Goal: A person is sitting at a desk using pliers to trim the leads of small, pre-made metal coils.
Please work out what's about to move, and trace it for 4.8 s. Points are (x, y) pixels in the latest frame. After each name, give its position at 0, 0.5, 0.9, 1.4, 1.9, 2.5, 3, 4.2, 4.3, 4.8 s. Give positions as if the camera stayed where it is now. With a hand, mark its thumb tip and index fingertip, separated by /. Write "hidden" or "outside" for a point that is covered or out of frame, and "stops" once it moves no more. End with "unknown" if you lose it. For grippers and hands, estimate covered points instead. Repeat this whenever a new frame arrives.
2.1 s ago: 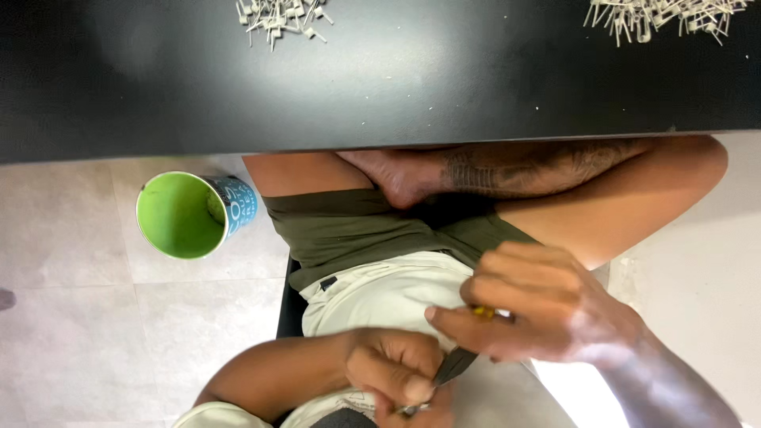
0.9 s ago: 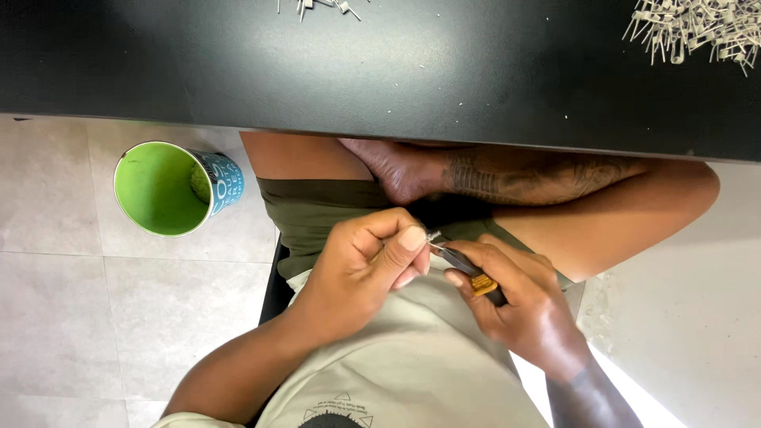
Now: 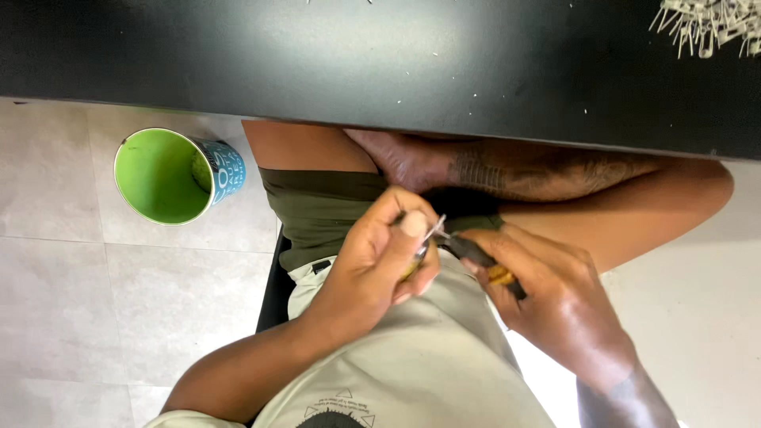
yellow and black pliers: (490, 269) (495, 261) (475, 298) (419, 296) (437, 285) (442, 290) (458, 303) (433, 328) (431, 333) (439, 354)
yellow-handled coiling rod: (415, 257) (425, 245) (379, 263) (308, 287) (341, 298) (344, 305) (357, 311) (327, 311) (333, 325) (352, 377)
small metal coil: (438, 227) (435, 219) (397, 267) (321, 294) (349, 304) (350, 313) (361, 319) (344, 331) (341, 342) (355, 382)
left hand: (423, 223)/(434, 237) (425, 233)/(428, 221) (376, 262)/(377, 251) (303, 279)/(305, 275) (338, 290)/(354, 293) (341, 297)/(344, 295) (355, 304)/(363, 304) (326, 310)/(338, 308) (326, 318)/(337, 318) (346, 362)/(358, 364)
right hand: (472, 258)/(464, 247) (499, 246)/(469, 228) (497, 258)/(446, 228) (426, 286)/(395, 230) (428, 252)/(391, 226) (427, 251)/(390, 237) (448, 278)/(406, 244) (435, 324)/(394, 270) (430, 344)/(394, 275) (455, 310)/(416, 309)

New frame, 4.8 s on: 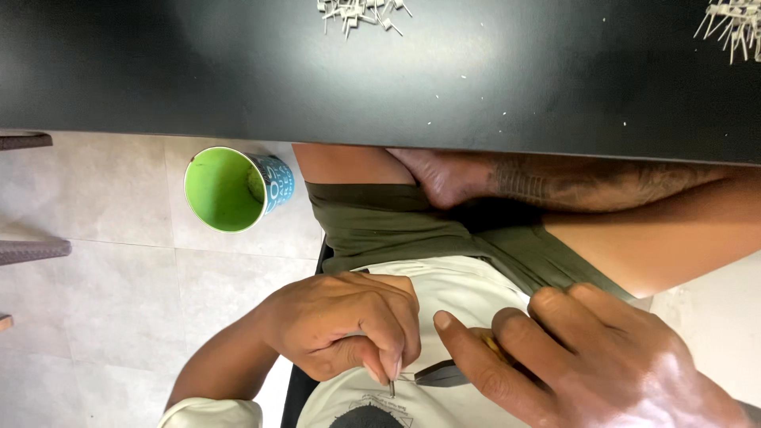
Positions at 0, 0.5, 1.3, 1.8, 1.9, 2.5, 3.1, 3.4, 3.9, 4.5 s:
yellow and black pliers: (473, 364) (577, 329) (470, 285) (472, 286) (471, 286) (478, 292) (618, 292) (649, 305) (693, 167) (438, 42)
yellow-handled coiling rod: (389, 379) (401, 258) (411, 265) (419, 254) (420, 253) (415, 261) (437, 245) (447, 237) (463, 225) (417, 213)
small metal coil: (391, 384) (443, 242) (453, 247) (448, 246) (447, 246) (441, 257) (521, 250) (597, 116) outside outside
left hand: (383, 365)/(395, 368) (432, 236)/(427, 248) (436, 240)/(424, 254) (432, 240)/(419, 253) (433, 240)/(419, 253) (428, 251)/(415, 262) (485, 222)/(494, 257) (583, 83)/(588, 122) (476, 226)/(463, 246) (434, 204)/(435, 218)
right hand: (491, 321)/(451, 318) (545, 310)/(529, 276) (446, 291)/(444, 274) (447, 286)/(445, 263) (445, 287)/(442, 264) (453, 295)/(453, 273) (584, 301)/(572, 254) (615, 306)/(600, 263) (639, 129)/(659, 120) (411, 19)/(406, 0)

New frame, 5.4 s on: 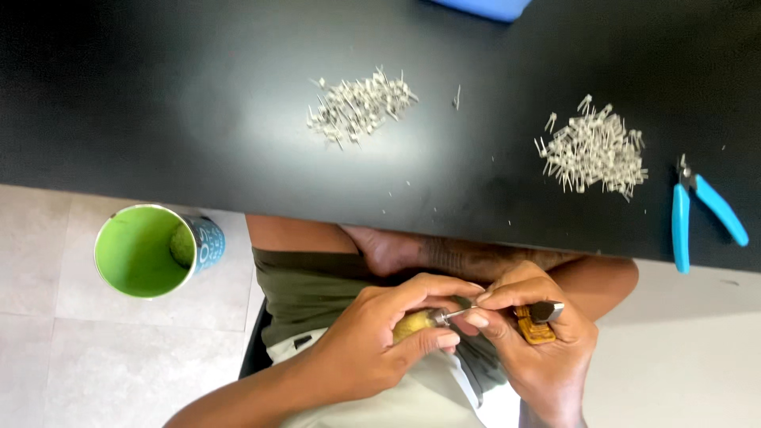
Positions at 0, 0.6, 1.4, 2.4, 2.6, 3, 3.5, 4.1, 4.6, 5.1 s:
yellow and black pliers: (537, 321) (496, 337) (436, 344) (461, 391) outside (472, 411) (509, 385) (456, 358) (468, 354) (476, 350)
yellow-handled coiling rod: (426, 320) (395, 316) (376, 319) hidden hidden outside (405, 399) (408, 322) (407, 323) (411, 347)
small metal coil: (476, 304) (429, 297) (406, 305) hidden hidden outside (421, 394) (432, 316) (435, 316) (438, 323)
left hand: (454, 335)/(477, 291) (422, 320)/(424, 301) (398, 320)/(400, 311) (415, 367)/(409, 368) outside outside (462, 424)/outside (422, 318)/(423, 335) (428, 312)/(422, 344) (433, 310)/(427, 360)
right hand: (471, 310)/(489, 305) (475, 338)/(485, 317) (415, 344)/(414, 317) (439, 384)/(427, 367) outside/(442, 421) (473, 393)/(438, 399) (523, 407)/(465, 358) (434, 351)/(433, 317) (445, 344)/(440, 324) (463, 335)/(448, 328)

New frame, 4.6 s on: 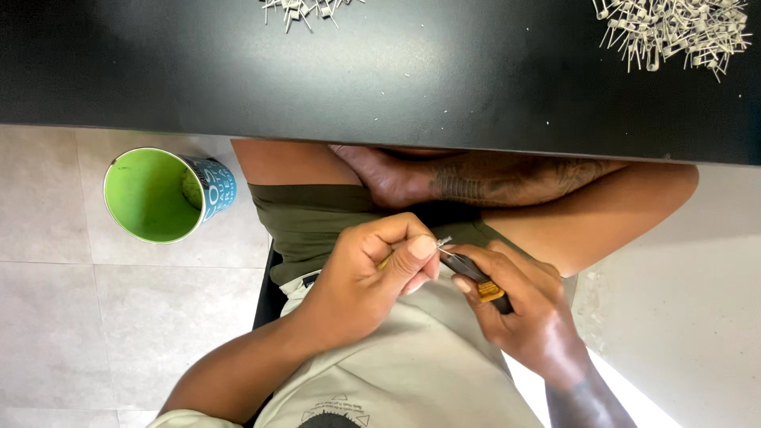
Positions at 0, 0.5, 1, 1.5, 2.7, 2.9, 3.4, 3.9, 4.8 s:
yellow and black pliers: (484, 285) (494, 281) (486, 274) (496, 275) (438, 286) (439, 288) (438, 290) (464, 305) (433, 317)
yellow-handled coiling rod: (407, 254) (414, 281) (417, 260) (423, 248) (351, 305) (353, 305) (359, 307) (358, 313) (352, 305)
small metal coil: (441, 245) (447, 253) (434, 233) (435, 232) (355, 310) (357, 310) (363, 312) stops
left hand: (431, 240)/(427, 277) (441, 237)/(434, 294) (422, 232)/(434, 235) (423, 239)/(424, 235) (348, 292)/(355, 300) (345, 295)/(355, 299) (357, 286)/(353, 304) (350, 309)/(356, 302) (349, 295)/(351, 295)
right hand: (457, 275)/(452, 254) (479, 265)/(460, 258) (477, 259)/(466, 255) (518, 249)/(466, 236) (435, 250)/(395, 237) (436, 257)/(397, 240) (431, 262)/(396, 245) (457, 292)/(424, 249) (447, 293)/(402, 270)

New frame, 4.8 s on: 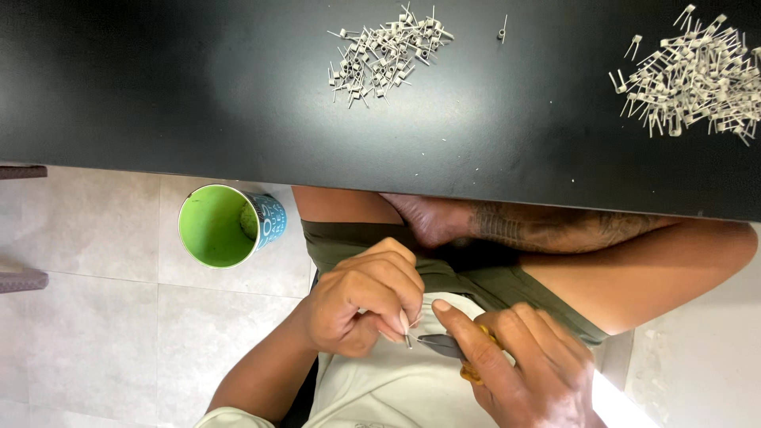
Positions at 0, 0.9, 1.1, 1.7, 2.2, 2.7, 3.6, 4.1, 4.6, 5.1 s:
yellow and black pliers: (471, 352) (475, 376) (527, 368) (458, 320) (462, 323) (462, 327) (599, 327) (644, 157) (402, 105) (577, 191)
yellow-handled coiling rod: (400, 332) (397, 388) (399, 356) (402, 290) (411, 287) (408, 290) hidden hidden (460, 333) (425, 264)
small metal coil: (408, 340) (399, 393) (407, 357) (423, 283) (423, 284) (418, 287) (578, 177) hidden hidden hidden
left hand: (397, 322)/(399, 323) (400, 376)/(404, 375) (418, 324)/(422, 322) (430, 270)/(413, 287) (427, 274)/(413, 289) (425, 277)/(406, 289) (574, 160)/(554, 154) (482, 322)/(474, 331) (469, 336)/(451, 347) (448, 266)/(475, 243)
right hand: (484, 330)/(443, 306) (486, 337)/(449, 336) (474, 355)/(485, 321) (438, 327)/(437, 304) (440, 325)/(445, 301) (440, 329)/(441, 305) (569, 326)/(563, 284) (607, 133)/(644, 133) (386, 92)/(398, 81) (505, 173)/(522, 154)

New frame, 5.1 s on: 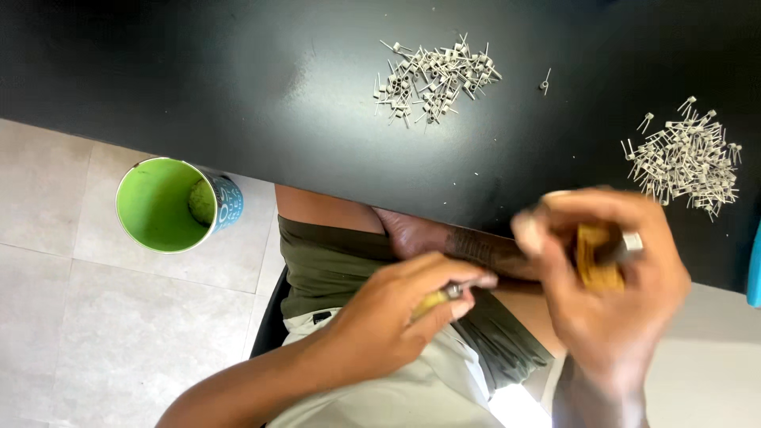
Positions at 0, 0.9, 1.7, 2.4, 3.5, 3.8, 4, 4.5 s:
yellow and black pliers: (604, 252) (507, 340) (477, 343) (498, 396) (505, 368) (498, 364) (497, 363) (503, 355)
yellow-handled coiling rod: (440, 296) (436, 305) (426, 312) hidden hidden (462, 324) stops
small metal coil: hidden (474, 287) (462, 304) hidden (488, 323) (486, 319) stops
left hand: (467, 302)/(492, 281) (466, 307)/(468, 290) (461, 302)/(444, 312) (474, 370)/(457, 379) (485, 324)/(481, 338) (482, 322)/(471, 336) (482, 319)/(473, 336) (480, 311)/(462, 343)
right hand: (533, 219)/(558, 208) (483, 338)/(492, 300) (449, 339)/(443, 327) (467, 389)/(464, 368) (484, 359)/(476, 329) (477, 354)/(475, 324) (476, 352)/(475, 322) (481, 346)/(478, 324)

